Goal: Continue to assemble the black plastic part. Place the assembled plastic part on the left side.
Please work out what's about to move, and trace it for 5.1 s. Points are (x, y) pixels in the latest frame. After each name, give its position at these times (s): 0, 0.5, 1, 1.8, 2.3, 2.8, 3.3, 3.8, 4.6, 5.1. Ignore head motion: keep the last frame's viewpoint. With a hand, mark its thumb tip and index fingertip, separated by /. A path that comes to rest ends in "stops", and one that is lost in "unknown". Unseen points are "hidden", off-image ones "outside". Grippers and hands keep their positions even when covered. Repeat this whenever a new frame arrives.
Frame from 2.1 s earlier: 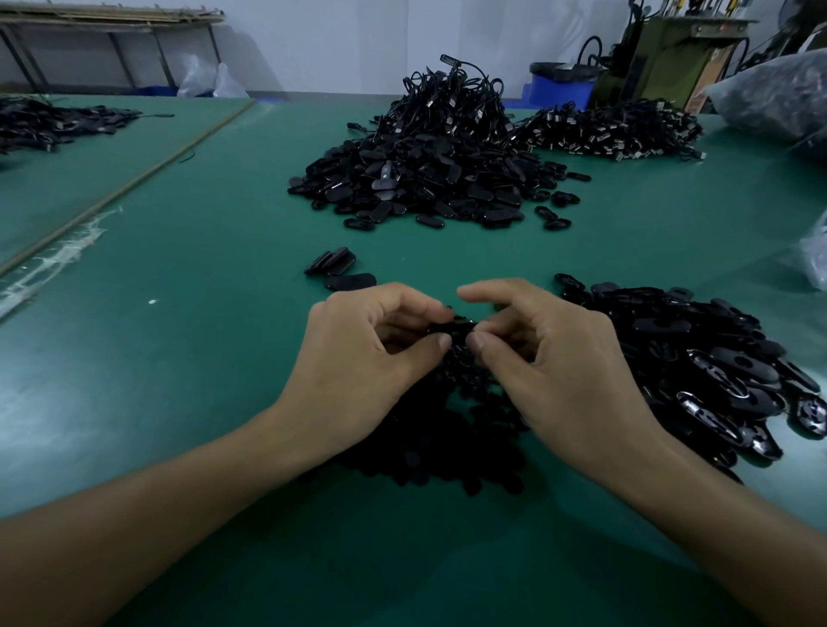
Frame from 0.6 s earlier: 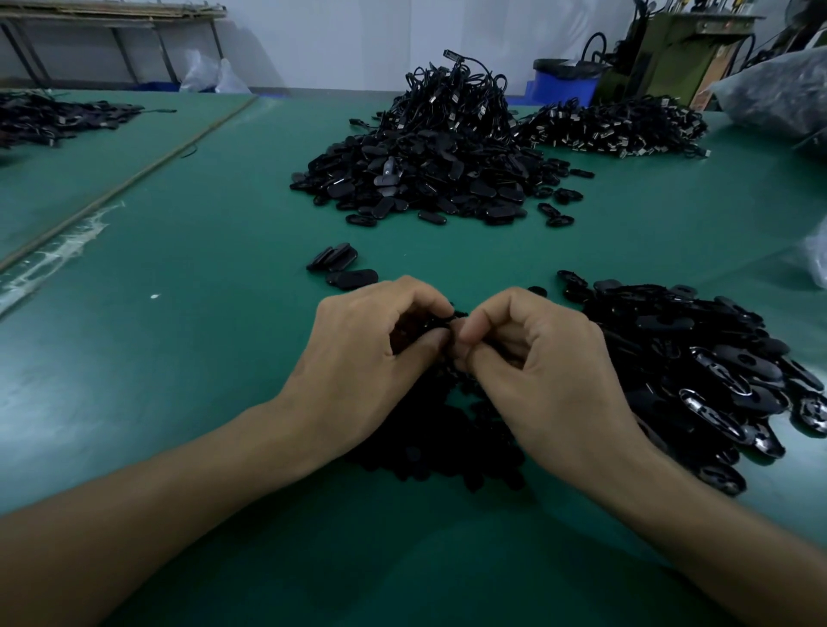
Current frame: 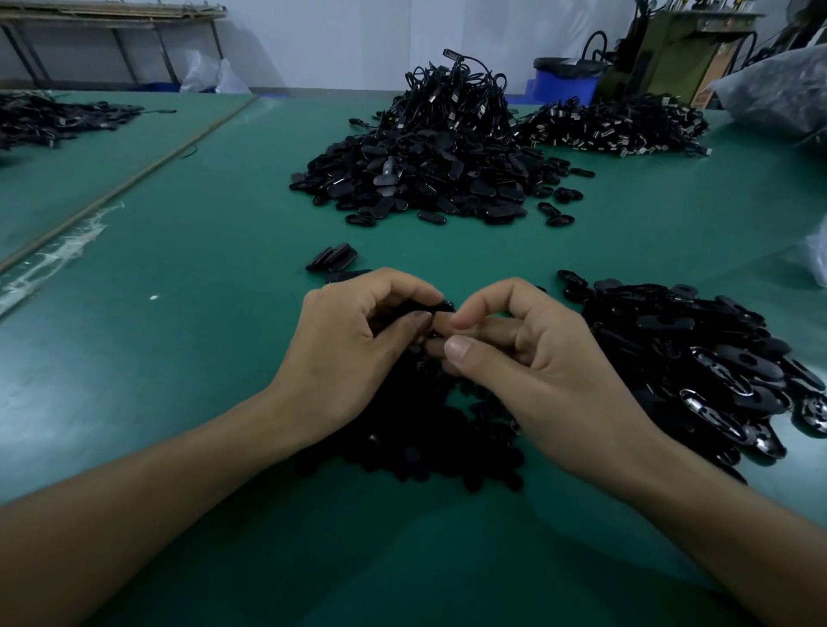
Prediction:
black oval plastic shell: (429, 308) (448, 326) (453, 326) (448, 339) (444, 321) (329, 252) (343, 264) stops
black oval plastic shell: hidden hidden hidden hidden hidden hidden hidden (475, 310) (458, 288) (439, 283)
left hand: (424, 316)/(444, 299) (449, 336)/(453, 301) (457, 343)/(442, 317) (453, 350)/(444, 331) (435, 328)/(432, 309) (320, 253)/(315, 237) (337, 265)/(331, 256) (449, 297)/(457, 280) (462, 313)/(464, 310) (425, 291)/(447, 274)
right hand: (449, 342)/(453, 332) (464, 335)/(462, 323) (459, 337)/(461, 332) (459, 346)/(459, 347) (465, 330)/(447, 311) (547, 328)/(550, 313) (585, 322)/(572, 316) (485, 314)/(459, 286) (478, 319)/(475, 309) (447, 371)/(439, 346)

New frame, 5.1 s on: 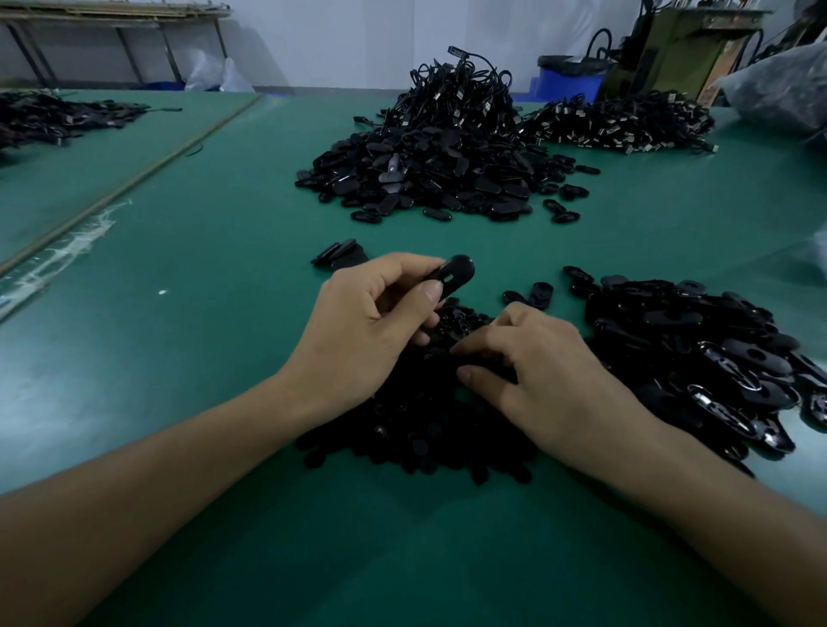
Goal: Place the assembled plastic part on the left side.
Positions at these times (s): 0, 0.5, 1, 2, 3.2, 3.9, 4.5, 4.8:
black oval plastic shell: (447, 277) (432, 300) (445, 307) (463, 318) (445, 315) (461, 315) (461, 323) (457, 321)
left hand: (433, 285)/(455, 268) (426, 292)/(437, 283) (434, 299)/(449, 286) (454, 328)/(470, 309) (449, 322)/(464, 299) (460, 330)/(460, 304) (458, 338)/(463, 316) (463, 332)/(464, 315)
right hand: (454, 365)/(445, 340) (473, 335)/(470, 343) (475, 334)/(471, 333) (476, 320)/(474, 316) (479, 329)/(473, 324) (467, 327)/(472, 316) (467, 332)/(476, 332) (468, 329)/(468, 323)

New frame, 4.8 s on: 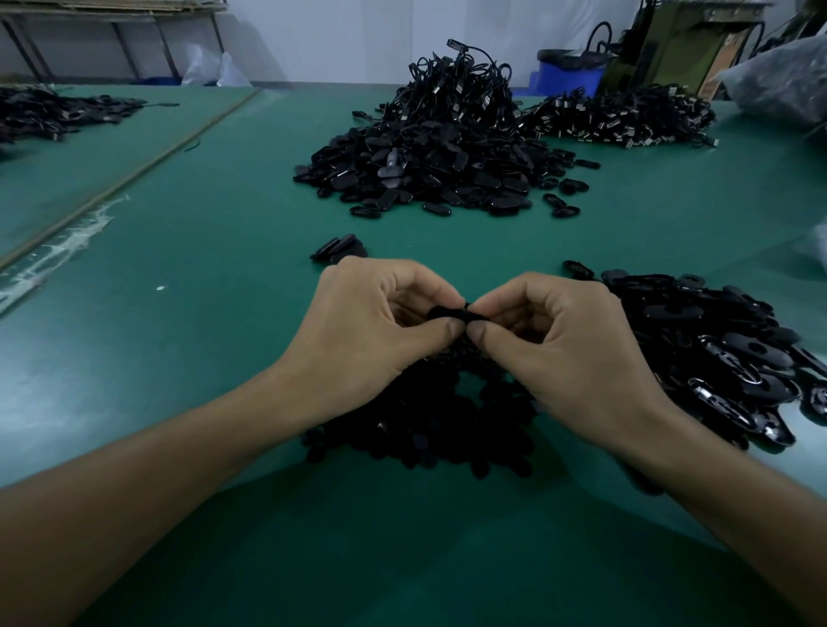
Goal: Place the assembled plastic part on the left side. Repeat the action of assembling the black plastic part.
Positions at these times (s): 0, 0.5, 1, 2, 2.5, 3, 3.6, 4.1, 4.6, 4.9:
black oval plastic shell: (457, 315) (346, 242) (352, 258) hidden hidden hidden hidden hidden hidden hidden
black oval plastic shell: hidden hidden hidden hidden hidden hidden (488, 305) (475, 291) (449, 291) (445, 287)
left hand: (463, 326)/(465, 309) (342, 246)/(350, 226) (352, 263)/(345, 250) (419, 281)/(426, 280) (419, 289)/(423, 288) (419, 289)/(421, 289) (477, 300)/(481, 289) (467, 297)/(471, 279) (440, 289)/(443, 276) (437, 290)/(440, 275)
right hand: (468, 323)/(469, 317) (548, 312)/(566, 291) (568, 306)/(574, 304) (570, 307)/(563, 297) (575, 292)/(563, 295) (564, 319)/(537, 294) (501, 276)/(504, 265) (479, 299)/(488, 285) (463, 347)/(461, 322) (478, 337)/(464, 331)

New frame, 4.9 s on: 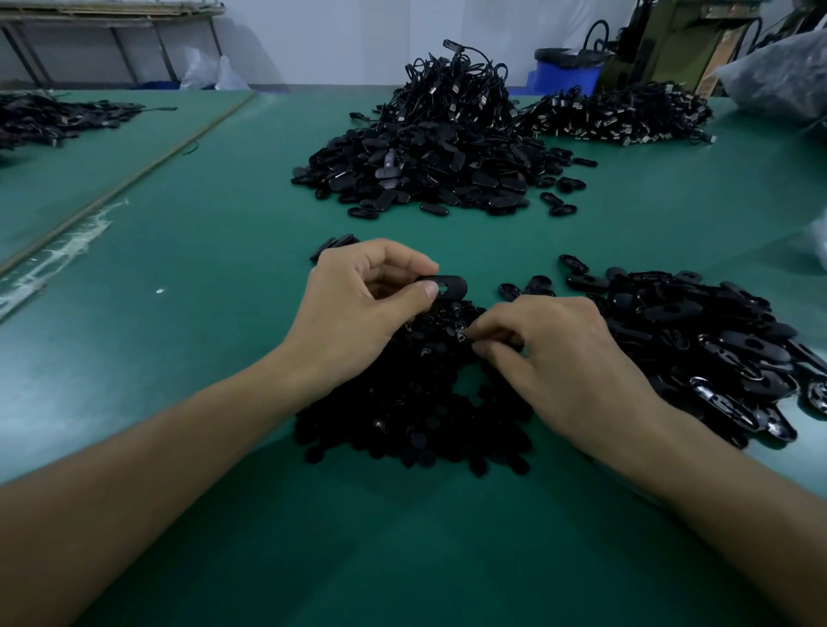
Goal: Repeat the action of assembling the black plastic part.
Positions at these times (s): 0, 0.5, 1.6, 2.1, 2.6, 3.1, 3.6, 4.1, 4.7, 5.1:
black oval plastic shell: (442, 287) (441, 290) (442, 294) (446, 296) (460, 311) (467, 305) (468, 306) (437, 305) (461, 303) (460, 308)
left hand: (433, 290)/(436, 274) (432, 291)/(434, 276) (434, 294)/(437, 279) (441, 297)/(442, 281) (460, 319)/(468, 302) (469, 314)/(474, 291) (471, 321)/(477, 297) (438, 311)/(448, 296) (458, 317)/(458, 293) (459, 323)/(457, 304)
right hand: (475, 336)/(461, 330) (473, 341)/(457, 335) (467, 324)/(461, 312) (473, 319)/(459, 307) (471, 315)/(468, 311) (483, 297)/(471, 297) (479, 308)/(505, 308) (460, 327)/(444, 306) (471, 313)/(471, 306) (473, 314)/(478, 316)

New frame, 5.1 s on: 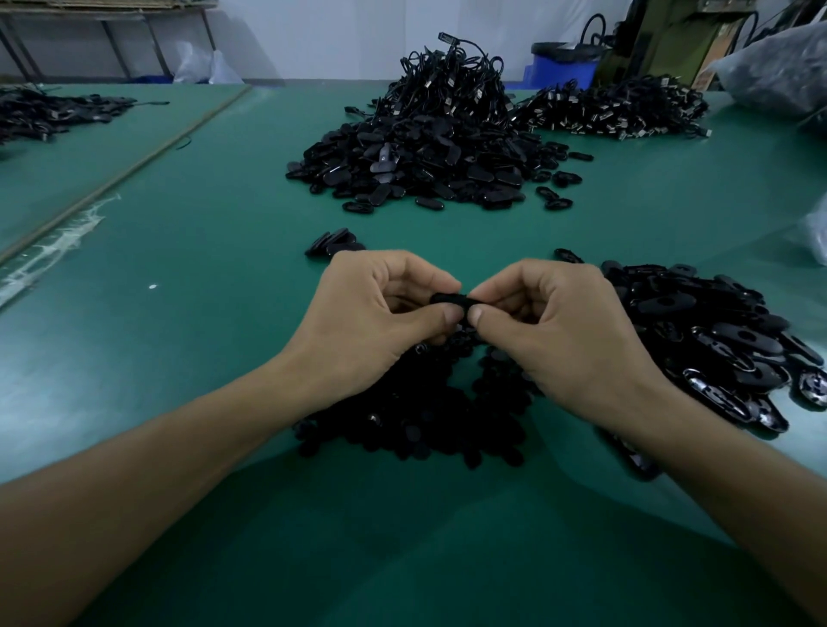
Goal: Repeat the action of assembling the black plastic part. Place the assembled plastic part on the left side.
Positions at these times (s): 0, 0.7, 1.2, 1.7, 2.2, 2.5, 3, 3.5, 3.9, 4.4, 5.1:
black oval plastic shell: (455, 301) (340, 229) (341, 250) stops
black oval plastic shell: hidden hidden hidden hidden (477, 282) (459, 281) (459, 294) (445, 284) (442, 282) (442, 284) (455, 291)
small round black button: hidden hidden hidden hidden hidden hidden hidden hidden (457, 324) (460, 323) (465, 295)
left hand: (454, 317)/(452, 297) (334, 237)/(332, 217) (342, 259)/(331, 246) (347, 249)/(347, 247) (458, 271)/(461, 287) (442, 288)/(448, 267) (446, 296)/(443, 283) (429, 283)/(426, 276) (427, 279)/(423, 270) (429, 281)/(425, 273) (459, 300)/(454, 287)
right hand: (468, 307)/(472, 308) (537, 303)/(547, 281) (553, 292)/(558, 299) (555, 289)/(528, 282) (490, 285)/(488, 280) (461, 295)/(469, 268) (477, 290)/(469, 282) (454, 343)/(444, 333) (455, 330)/(460, 325) (462, 326)/(465, 323) (470, 295)/(461, 287)

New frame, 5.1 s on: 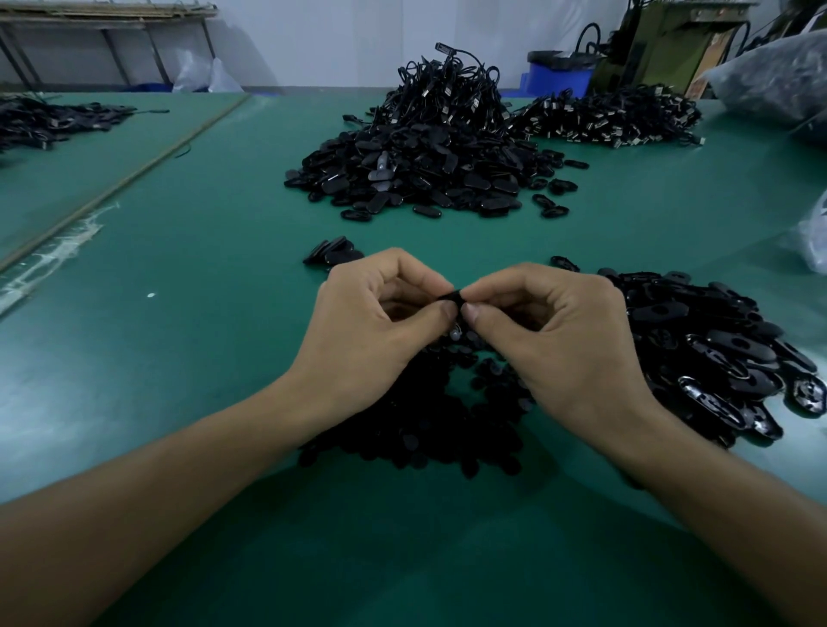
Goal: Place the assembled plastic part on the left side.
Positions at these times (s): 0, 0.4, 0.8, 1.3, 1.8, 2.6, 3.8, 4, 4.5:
black oval plastic shell: (451, 300) (460, 299) (459, 304) (463, 295) (441, 299) (456, 307) (383, 256) (344, 252) (348, 265)
left hand: (455, 309)/(450, 297) (458, 315)/(451, 301) (461, 314)/(456, 300) (463, 310)/(457, 296) (457, 309)/(447, 295) (453, 321)/(454, 299) (378, 263)/(388, 240) (339, 256)/(346, 228) (350, 276)/(342, 255)
right hand: (466, 305)/(457, 296) (469, 306)/(466, 305) (472, 308)/(464, 307) (470, 299)/(470, 301) (464, 310)/(447, 292) (462, 316)/(466, 312) (522, 309)/(522, 272) (551, 318)/(552, 305) (567, 319)/(549, 317)

